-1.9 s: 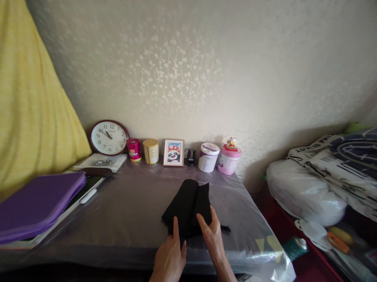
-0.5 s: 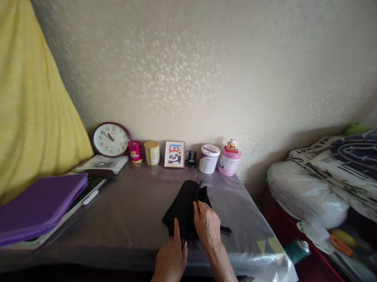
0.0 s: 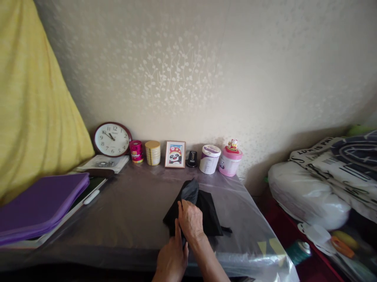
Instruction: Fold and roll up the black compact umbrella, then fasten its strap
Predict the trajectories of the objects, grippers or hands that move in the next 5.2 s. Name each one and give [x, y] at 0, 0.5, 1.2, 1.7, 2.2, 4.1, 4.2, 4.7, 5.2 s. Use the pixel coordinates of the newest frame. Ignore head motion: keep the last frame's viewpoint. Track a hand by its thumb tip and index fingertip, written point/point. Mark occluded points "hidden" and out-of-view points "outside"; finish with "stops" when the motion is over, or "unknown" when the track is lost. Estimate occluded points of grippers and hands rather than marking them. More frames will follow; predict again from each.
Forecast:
black compact umbrella: [190, 202] [192, 204] [191, 204] [190, 207] [187, 211] [191, 210] stops
right hand: [182, 202]/[180, 208] [174, 209]/[173, 214] [167, 220]/[165, 221] [181, 208]/[176, 208] [186, 184]/[183, 183] [204, 225]/[199, 214] [211, 223]/[206, 214] [217, 206]/[213, 205] [205, 209]/[209, 199]

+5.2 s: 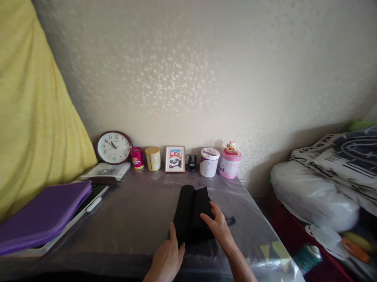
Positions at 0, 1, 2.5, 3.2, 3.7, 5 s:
left hand: [181, 241]/[171, 223] [179, 245]/[173, 231] stops
right hand: [204, 212]/[209, 202] [174, 216]/[174, 204] [182, 192]/[179, 193] [213, 206]/[212, 202] unknown

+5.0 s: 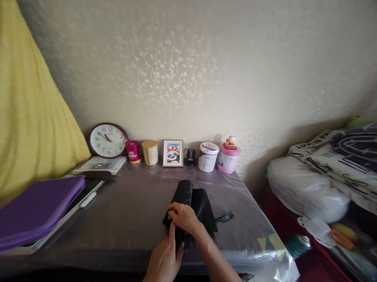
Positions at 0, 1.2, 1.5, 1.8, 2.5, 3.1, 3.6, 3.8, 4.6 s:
black compact umbrella: [190, 204] [184, 215] [184, 213] [186, 211] [184, 209] [181, 207] [185, 201] stops
right hand: [172, 212]/[168, 210] [177, 193]/[173, 195] [183, 183]/[181, 181] [204, 188]/[203, 184] [208, 207]/[207, 204] [190, 203]/[191, 194] [172, 208]/[173, 197] [172, 210]/[173, 199] [166, 217]/[163, 216]

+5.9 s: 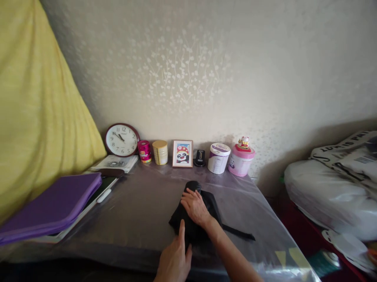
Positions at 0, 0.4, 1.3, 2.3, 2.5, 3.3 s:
black compact umbrella: [189, 219] [193, 215] [191, 210] [188, 212] [189, 216] [190, 201]
left hand: [187, 245]/[182, 222] [188, 244]/[182, 221] [182, 238]/[176, 221] [186, 241]/[179, 224] [185, 242]/[178, 226] [184, 244]/[178, 220]
right hand: [183, 202]/[180, 201] [219, 204]/[216, 202] [214, 202]/[213, 204] [189, 189]/[190, 187] [184, 194]/[187, 189] [185, 212]/[179, 209]

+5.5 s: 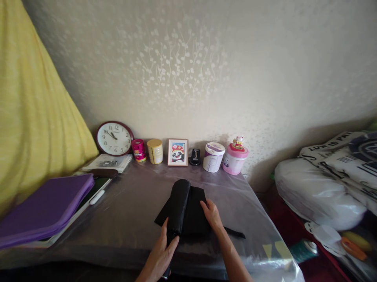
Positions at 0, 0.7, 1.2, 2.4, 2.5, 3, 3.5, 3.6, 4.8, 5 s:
right hand: [202, 200]/[201, 205] [186, 190]/[188, 186] [176, 194]/[180, 190] [179, 196]/[174, 193] [179, 193]/[175, 190] [203, 191]/[200, 189] [201, 194]/[197, 198] [200, 194]/[197, 200] [189, 187]/[187, 187] [184, 187]/[185, 185]

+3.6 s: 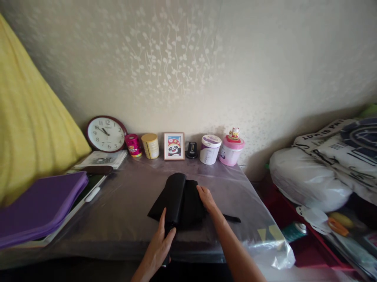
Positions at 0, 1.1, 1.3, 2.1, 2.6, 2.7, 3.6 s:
right hand: [198, 186]/[195, 192] [186, 179]/[185, 180] [182, 180]/[182, 178] [169, 187]/[169, 183] [170, 193]/[165, 190] [174, 201]/[167, 199] [196, 182]/[194, 179]

